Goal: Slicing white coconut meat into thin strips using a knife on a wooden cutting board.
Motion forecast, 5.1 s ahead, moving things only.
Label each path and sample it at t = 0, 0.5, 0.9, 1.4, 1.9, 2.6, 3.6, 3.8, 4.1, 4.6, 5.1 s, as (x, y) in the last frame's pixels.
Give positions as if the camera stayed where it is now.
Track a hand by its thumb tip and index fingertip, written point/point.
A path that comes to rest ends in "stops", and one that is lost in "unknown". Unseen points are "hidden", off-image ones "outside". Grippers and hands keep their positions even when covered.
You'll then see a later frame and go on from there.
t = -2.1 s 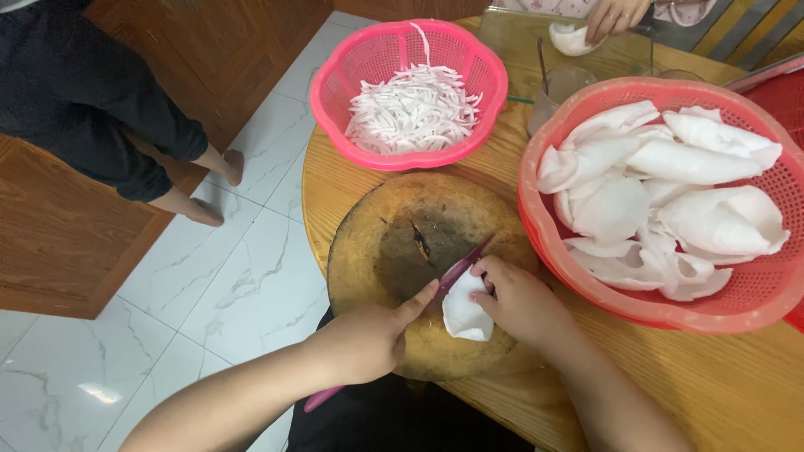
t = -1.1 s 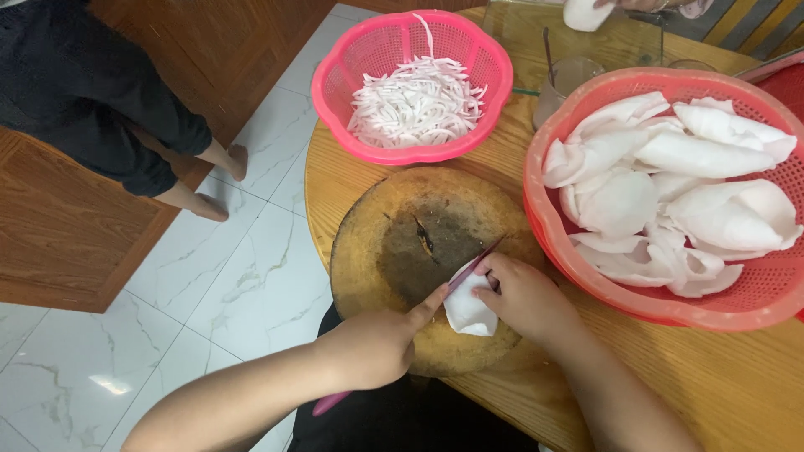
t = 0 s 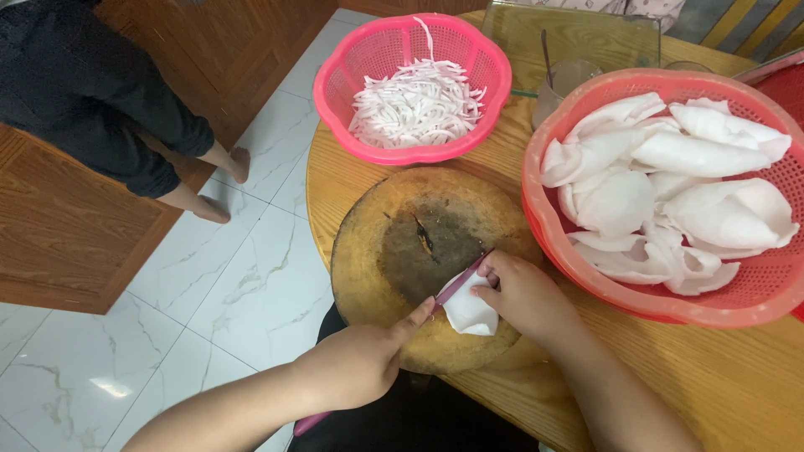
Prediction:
purple kitchen knife: (417, 318) (432, 304) (413, 308) (424, 318) (425, 317) (420, 298) (414, 298) (419, 296) (428, 295) (427, 298) (431, 292)
piece of white coconut meat: (470, 306) (472, 303) (475, 306) (474, 299) (474, 299) (471, 285) stops
left hand: (390, 353)/(431, 296) (406, 338)/(452, 278) (391, 336)/(426, 280) (399, 357)/(436, 298) (402, 357)/(441, 295) (411, 316)/(429, 269) (403, 311)/(429, 257) (407, 312)/(432, 259) (414, 319)/(437, 269) (406, 330)/(438, 281) (406, 332)/(447, 277)
right hand: (476, 292)/(483, 280) (475, 291)/(483, 282) (475, 285)/(481, 277) (482, 277)/(484, 274) (482, 278)/(483, 275) (483, 266)/(487, 258) (468, 329)/(466, 295) (470, 312)/(464, 295) (474, 311)/(465, 295) stops

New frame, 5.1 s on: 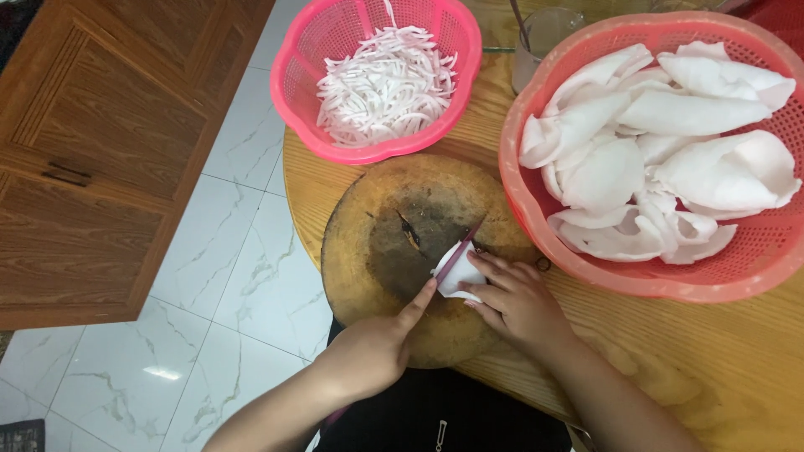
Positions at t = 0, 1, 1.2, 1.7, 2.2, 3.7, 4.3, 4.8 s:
purple kitchen knife: (420, 299) (417, 293) (415, 295) (406, 298) (329, 148) (402, 322) (400, 319) (418, 297)
piece of white coconut meat: (460, 274) (459, 280) (453, 289) (447, 295) (445, 298) (447, 295) stops
left hand: (399, 344)/(434, 280) (408, 308)/(424, 262) (414, 309)/(427, 263) (396, 314)/(410, 266) (329, 148)/(333, 163) (374, 361)/(409, 299) (375, 361)/(411, 300) (385, 342)/(432, 272)
right hand: (469, 302)/(458, 289) (468, 305)/(460, 293) (467, 315)/(452, 297) (451, 324)/(442, 306) stops

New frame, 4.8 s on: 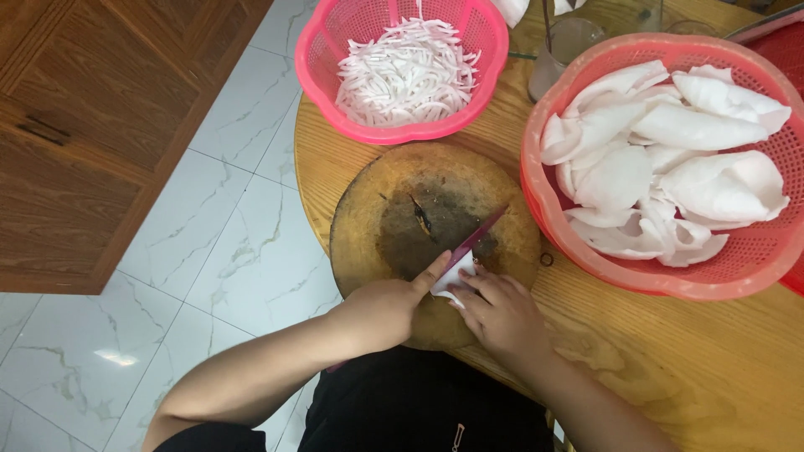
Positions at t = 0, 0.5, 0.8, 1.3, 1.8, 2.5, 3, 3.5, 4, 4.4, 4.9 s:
purple kitchen knife: (433, 275) (416, 290) (418, 297) (422, 289) (421, 290) (418, 305) (422, 299) (434, 283) (400, 279) (412, 295) (411, 300)
left hand: (398, 316)/(447, 252) (385, 330)/(429, 269) (390, 335)/(429, 278) (391, 334)/(436, 271) (398, 319)/(431, 262) (392, 341)/(430, 283) (394, 343)/(431, 281) (405, 321)/(449, 257) (388, 302)/(403, 259) (386, 333)/(422, 275) (385, 337)/(423, 278)

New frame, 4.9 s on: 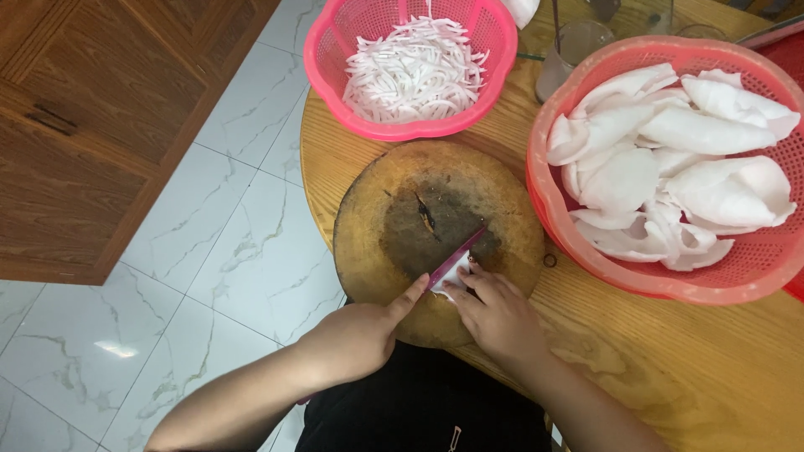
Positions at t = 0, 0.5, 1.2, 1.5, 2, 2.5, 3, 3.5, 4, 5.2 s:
purple kitchen knife: (413, 296) (431, 279) (415, 301) (412, 302) (429, 286) (416, 286) (422, 299) (434, 288) (415, 285) (430, 289)
left hand: (387, 333)/(425, 275) (399, 316)/(444, 251) (389, 337)/(426, 279) (386, 339)/(422, 282) (398, 322)/(444, 261) (405, 305)/(427, 255) (397, 334)/(434, 278) (418, 315)/(444, 258) (406, 306)/(422, 256) (418, 307)/(443, 252)

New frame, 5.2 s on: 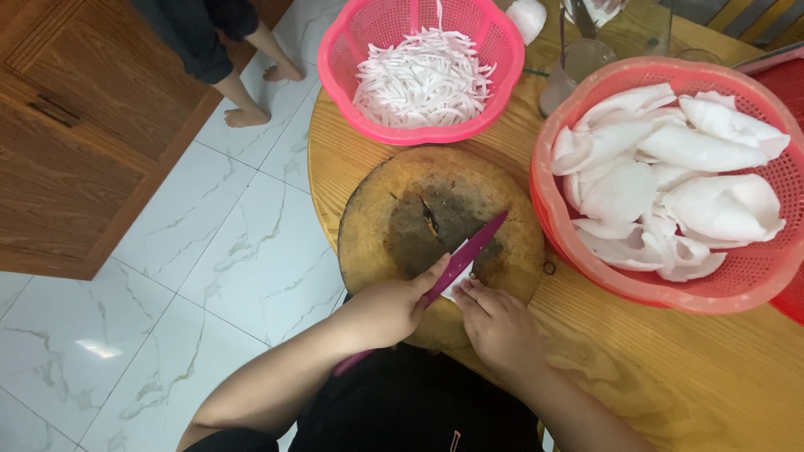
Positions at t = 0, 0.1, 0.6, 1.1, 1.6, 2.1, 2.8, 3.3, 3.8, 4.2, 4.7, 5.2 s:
purple kitchen knife: (433, 289) (427, 289) (424, 306) (436, 290) (430, 300) (428, 306) (443, 289) (437, 304) (443, 294) (442, 290) (415, 188) (365, 120)
left hand: (421, 306)/(447, 253) (414, 309)/(439, 255) (397, 337)/(435, 282) (420, 320)/(450, 262) (409, 329)/(442, 272) (402, 339)/(437, 284) (429, 316)/(453, 263) (413, 336)/(446, 283) (416, 335)/(448, 276) (434, 304)/(455, 256) (404, 207)/(409, 147) (363, 116)/(364, 81)
right hand: (464, 310)/(454, 289) (463, 308)/(454, 289) (459, 304)/(453, 288) (463, 308)/(454, 291) (459, 306)/(459, 298) (460, 304)/(458, 295) (466, 297)/(468, 296) (464, 299)/(467, 294) (464, 298)/(468, 297) (468, 295)/(468, 292) (473, 289)/(471, 273) (476, 286)/(473, 269)

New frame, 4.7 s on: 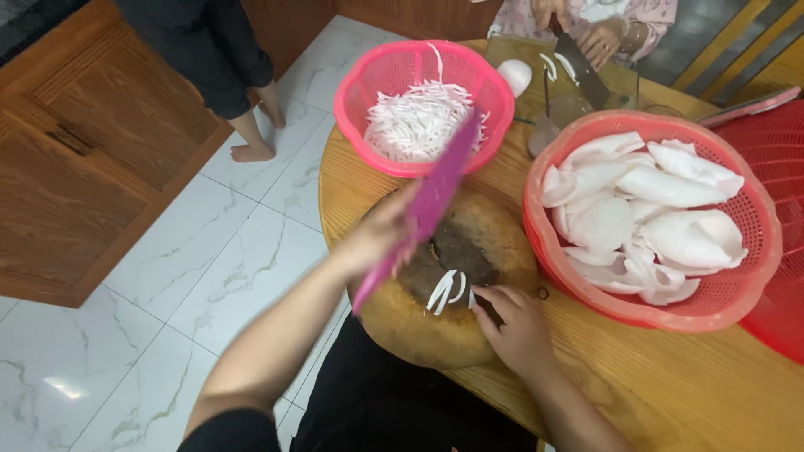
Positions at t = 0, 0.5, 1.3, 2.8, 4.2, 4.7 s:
purple kitchen knife: (422, 211) (376, 152) (332, 279) (356, 184) (394, 257) (396, 258)
left hand: (413, 227)/(417, 175) (376, 148)/(376, 119) (331, 289)/(343, 241) (359, 181)/(371, 147) (388, 276)/(390, 224) (390, 279)/(391, 227)
right hand: (475, 306)/(472, 292) (476, 304)/(473, 289) (485, 302)/(480, 285) (441, 150)/(403, 123) unknown

